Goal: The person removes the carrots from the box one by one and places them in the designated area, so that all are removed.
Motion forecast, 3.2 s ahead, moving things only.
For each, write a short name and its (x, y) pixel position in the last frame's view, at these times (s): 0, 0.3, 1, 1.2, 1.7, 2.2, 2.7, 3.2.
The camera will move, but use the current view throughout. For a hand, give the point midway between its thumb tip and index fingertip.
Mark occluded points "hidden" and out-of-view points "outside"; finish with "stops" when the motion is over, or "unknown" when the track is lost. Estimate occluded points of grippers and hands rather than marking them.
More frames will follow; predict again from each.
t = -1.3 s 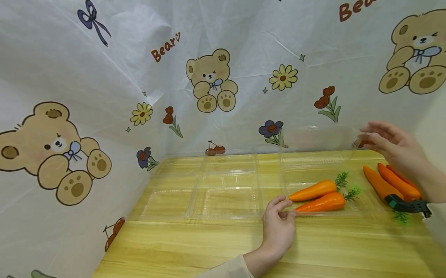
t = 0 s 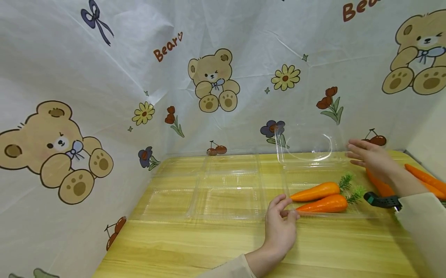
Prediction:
light orange toy carrot: (320, 192) (320, 192) (320, 192) (320, 192) (318, 193) (319, 193) (321, 182) (357, 172)
right hand: (353, 143) (352, 145) (331, 170) (327, 178) (322, 191) (321, 195) (325, 184) (356, 171)

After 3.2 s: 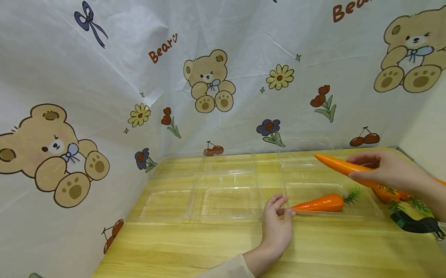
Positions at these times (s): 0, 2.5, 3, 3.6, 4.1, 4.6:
light orange toy carrot: (350, 169) (430, 229) (425, 224) (425, 224) hidden hidden
right hand: (350, 168) (413, 198) (376, 189) (345, 188) (330, 195) unknown

